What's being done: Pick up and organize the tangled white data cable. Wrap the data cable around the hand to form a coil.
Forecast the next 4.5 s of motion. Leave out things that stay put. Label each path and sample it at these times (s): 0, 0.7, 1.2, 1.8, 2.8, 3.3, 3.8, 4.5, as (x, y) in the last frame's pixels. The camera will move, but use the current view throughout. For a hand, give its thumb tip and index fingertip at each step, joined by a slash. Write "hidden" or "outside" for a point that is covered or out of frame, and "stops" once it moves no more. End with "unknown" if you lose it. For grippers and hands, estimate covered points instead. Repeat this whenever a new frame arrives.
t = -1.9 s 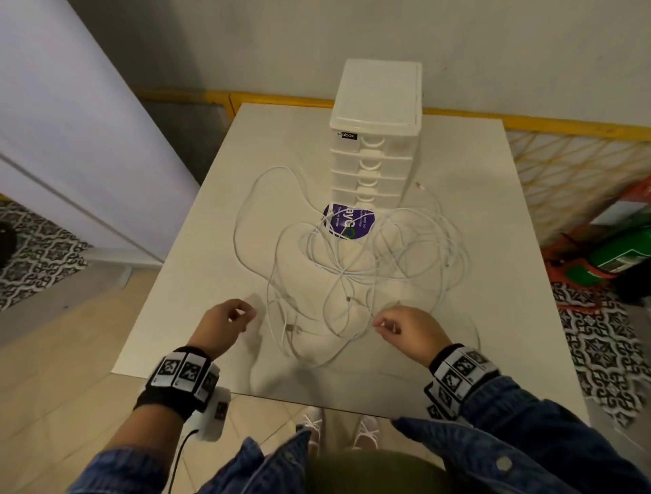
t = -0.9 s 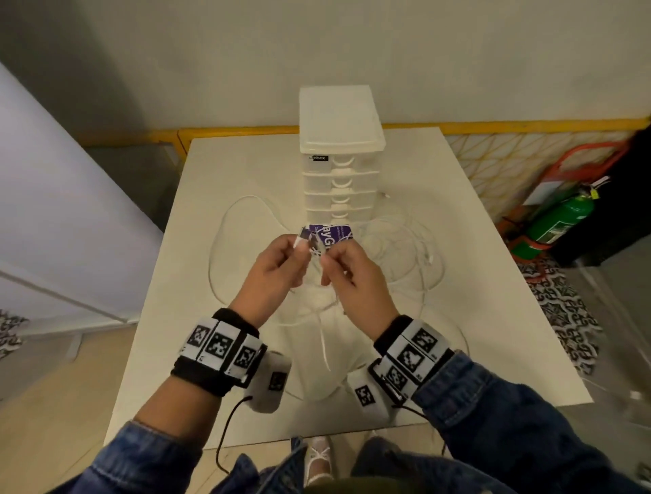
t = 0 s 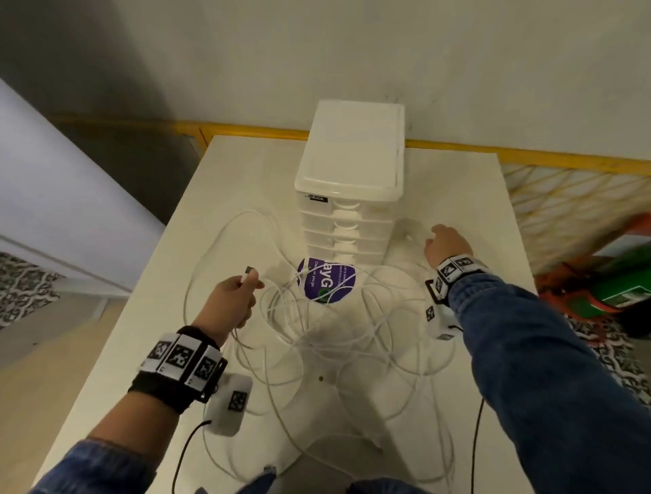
bunch of white data cables: (331, 331) (325, 339) (319, 336) (268, 331) (292, 357) (315, 376) (339, 329) (355, 350)
left hand: (254, 269)/(263, 286) (288, 275)/(278, 281) (266, 268)/(265, 276) (244, 196)/(246, 196) (260, 194)/(277, 251) (307, 226)/(323, 267) (295, 250)/(301, 269) (352, 300)/(343, 334)
right hand: (429, 238)/(434, 233) (442, 262)/(441, 251) (423, 249)/(416, 237) (329, 223)/(322, 227) (293, 362)/(302, 312) (328, 370)/(375, 266) (370, 312)/(358, 318) (369, 299)/(363, 289)

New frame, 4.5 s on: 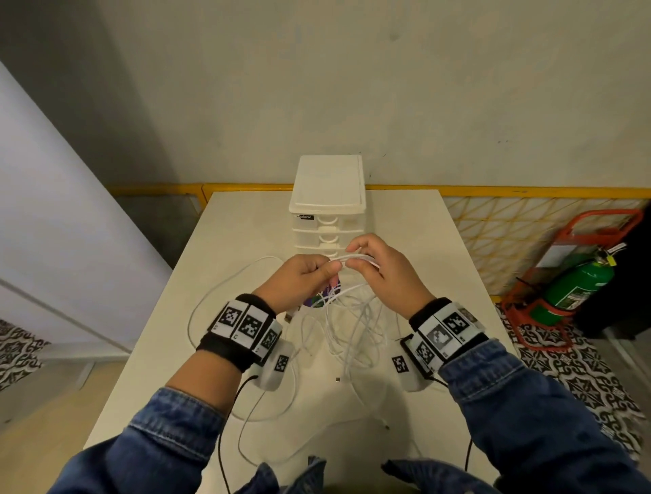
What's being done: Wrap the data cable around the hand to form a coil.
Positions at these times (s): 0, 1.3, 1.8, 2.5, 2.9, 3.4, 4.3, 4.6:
bunch of white data cables: (344, 295) (341, 263) (322, 271) (359, 252) (340, 246) (345, 257) (305, 274) (329, 267)
left hand: (338, 261)/(335, 284) (310, 161)/(328, 168) (317, 198)/(329, 201) (317, 181)/(313, 211) (239, 147)/(250, 172) (332, 196)/(324, 227) (256, 167)/(272, 177) (328, 226)/(325, 240)
right hand: (349, 258)/(345, 254) (333, 282)/(332, 289) (336, 290)/(324, 281) (372, 289)/(376, 264) (399, 315)/(405, 299) (348, 273)/(396, 201) (329, 311)/(318, 303) (345, 272)/(334, 267)

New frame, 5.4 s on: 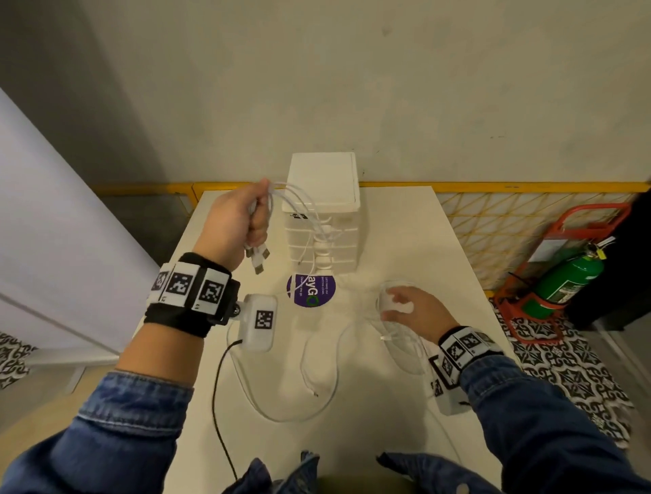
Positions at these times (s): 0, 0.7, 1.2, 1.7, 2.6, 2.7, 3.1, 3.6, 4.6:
bunch of white data cables: (320, 244) (342, 256) (350, 274) (341, 276) (346, 255) (349, 253) (336, 261) (304, 245) (329, 254)
left hand: (265, 183)/(258, 205) (288, 213)/(277, 233) (274, 229)/(267, 248) (312, 228)/(298, 249) (343, 230)/(327, 250) (336, 227)/(316, 246) (338, 242)/(334, 287) (241, 170)/(270, 182) (323, 223)/(314, 253)
right hand: (380, 314)/(384, 296) (382, 264)/(374, 261) (415, 245)/(403, 256) (354, 284)/(339, 276) (330, 263)/(326, 240) (343, 267)/(337, 273) (377, 229)/(365, 220) (339, 287)/(328, 283) (366, 277)/(370, 289)

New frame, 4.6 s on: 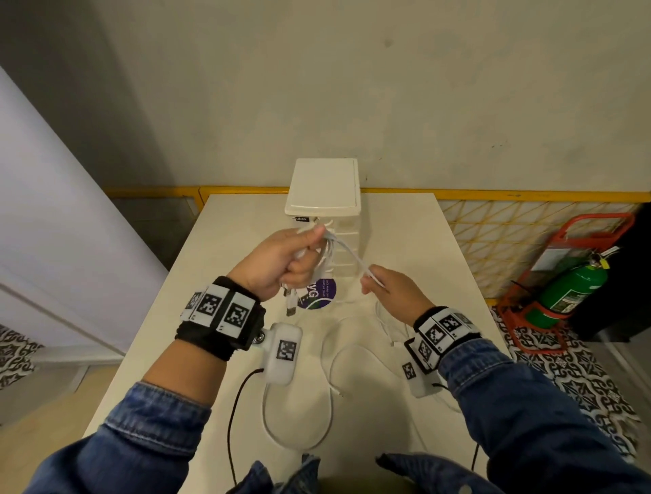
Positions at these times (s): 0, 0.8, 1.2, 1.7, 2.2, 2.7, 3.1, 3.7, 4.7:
bunch of white data cables: (328, 255) (340, 262) (306, 222) (296, 204) (321, 249) (324, 271) (305, 221) (304, 227) (306, 242)
left hand: (322, 224)/(312, 252) (349, 240)/(339, 274) (268, 162)/(300, 184) (331, 204)/(325, 219) (332, 249)/(316, 266) (343, 264)/(321, 281) (287, 163)/(298, 187) (302, 207)/(302, 226) (316, 214)/(308, 234)
right hand: (364, 279)/(368, 291) (378, 225)/(367, 225) (331, 272)/(332, 279) (313, 275)/(313, 287) (339, 283)/(358, 278) (362, 286)/(360, 253) (341, 317)/(344, 292) (344, 237)/(331, 253) (385, 235)/(393, 222)

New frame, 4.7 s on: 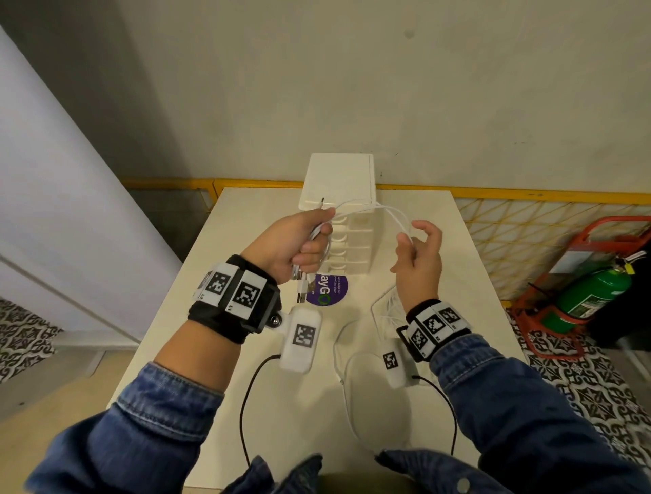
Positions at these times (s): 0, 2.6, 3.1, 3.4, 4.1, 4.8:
bunch of white data cables: (320, 239) (358, 282) (300, 255) (298, 239) (332, 269) (292, 234)
left hand: (331, 211)/(323, 232) (378, 233)/(396, 241) (262, 206)/(286, 221) (328, 232)/(325, 254) (361, 277)/(353, 285) (260, 194)/(282, 193)
right hand: (402, 234)/(410, 221) (370, 280)/(363, 287) (356, 319)/(344, 315) (339, 282)/(327, 280) (364, 251)/(353, 242) (338, 321)/(329, 315)

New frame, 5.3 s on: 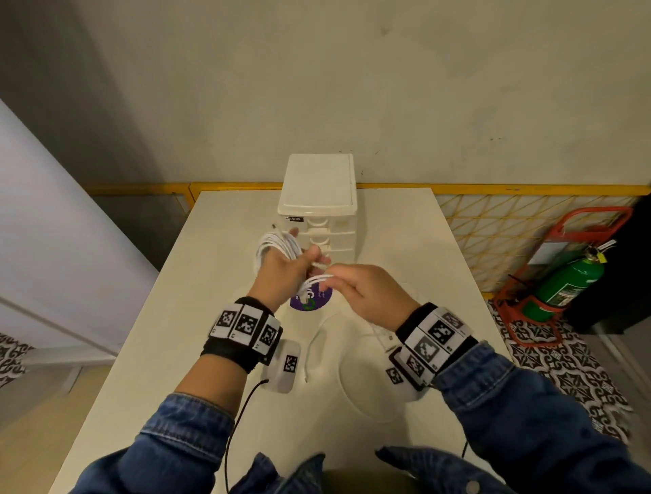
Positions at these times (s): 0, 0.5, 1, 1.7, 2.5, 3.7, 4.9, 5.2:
bunch of white data cables: (280, 247) (321, 278) (300, 248) (284, 248) (321, 267) (313, 279) (330, 286) (325, 249)
left hand: (313, 245)/(317, 231) (350, 265)/(352, 284) (258, 187)/(290, 206) (326, 251)/(315, 268) (330, 217)/(343, 252) (340, 297)/(322, 316) (351, 239)/(353, 265) (315, 187)/(337, 220)
right hand: (327, 279)/(320, 285) (340, 251)/(342, 268) (338, 297)/(336, 316) (323, 278)/(317, 268) (349, 278)/(342, 282) (358, 279)/(346, 273) (358, 259)/(345, 253) (356, 270)/(340, 256)

